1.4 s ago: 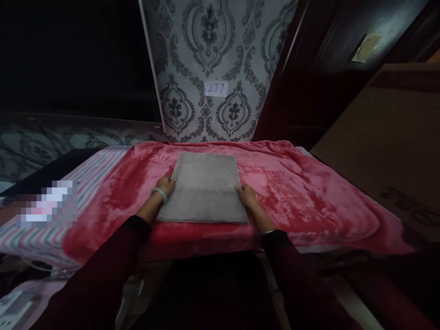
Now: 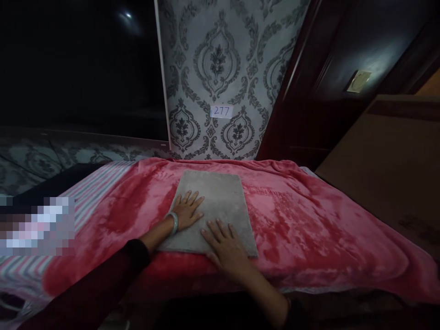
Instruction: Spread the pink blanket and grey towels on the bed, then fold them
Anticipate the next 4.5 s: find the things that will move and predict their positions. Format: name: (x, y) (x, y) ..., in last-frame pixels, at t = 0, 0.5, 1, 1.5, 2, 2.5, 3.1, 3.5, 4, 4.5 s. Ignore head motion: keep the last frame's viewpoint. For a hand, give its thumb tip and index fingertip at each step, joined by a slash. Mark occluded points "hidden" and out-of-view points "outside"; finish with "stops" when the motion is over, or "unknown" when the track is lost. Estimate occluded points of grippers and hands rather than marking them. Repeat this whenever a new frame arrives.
left hand: (200, 216)/(202, 200) (210, 269)/(221, 243) (211, 269)/(215, 244) (203, 252)/(208, 239) (194, 254)/(207, 236) (202, 191)/(207, 185) (207, 184)/(204, 176) (208, 185)/(205, 176) (206, 184)/(201, 176) (184, 200)/(181, 189)
right hand: (205, 255)/(200, 234) (202, 197)/(199, 185) (195, 190)/(193, 182) unknown

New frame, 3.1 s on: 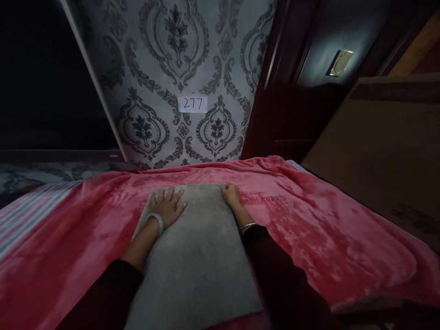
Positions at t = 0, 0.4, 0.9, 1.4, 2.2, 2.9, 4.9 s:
folded grey towel: (192, 238) (192, 238) (192, 238) (192, 238) (188, 255) (189, 274) (220, 288)
left hand: (185, 202)/(181, 191) (186, 203)/(181, 190) (184, 203)/(176, 191) (153, 233)/(149, 215) (131, 306)/(141, 279) outside/(140, 303) (166, 233)/(167, 212)
right hand: (220, 187)/(220, 190) (206, 192)/(210, 177) (195, 206)/(195, 193) (229, 244)/(228, 217) outside/(251, 325) (237, 305)/(240, 274) (272, 239)/(270, 231)

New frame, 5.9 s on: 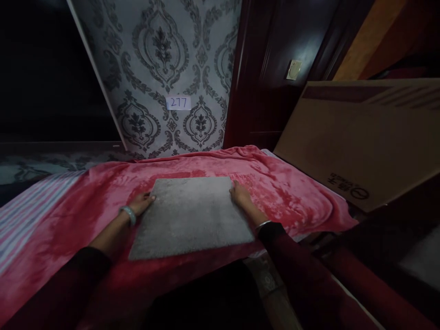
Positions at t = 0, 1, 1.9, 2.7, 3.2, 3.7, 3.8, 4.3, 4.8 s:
left hand: (153, 195)/(153, 190) (189, 200)/(186, 188) (188, 191)/(183, 183) (193, 223)/(190, 205) (190, 244)/(191, 223) (149, 228)/(145, 226) (147, 227)/(143, 231) (152, 211)/(144, 227) (150, 201)/(149, 208)
right hand: (230, 189)/(233, 180) (217, 186)/(219, 178) (227, 191)/(230, 183) (236, 214)/(238, 202) (207, 239)/(204, 221) (225, 229)/(220, 216) (226, 224)/(223, 211) (219, 219)/(216, 206) (207, 212)/(205, 201)

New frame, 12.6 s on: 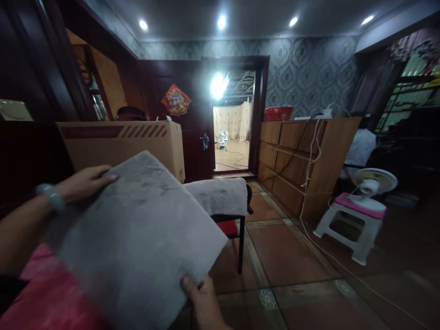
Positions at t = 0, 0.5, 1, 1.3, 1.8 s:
folded grey towel: (141, 234) (211, 173) (216, 187) (213, 188) (212, 189)
left hand: (138, 166)/(129, 172) (210, 138)/(212, 133) (207, 174)/(207, 180) (181, 179)/(178, 184) (185, 180)/(180, 189)
right hand: (185, 279)/(179, 270) (220, 207)/(213, 212) (223, 213)/(221, 214) (250, 203)/(251, 201) (237, 180)/(239, 179)

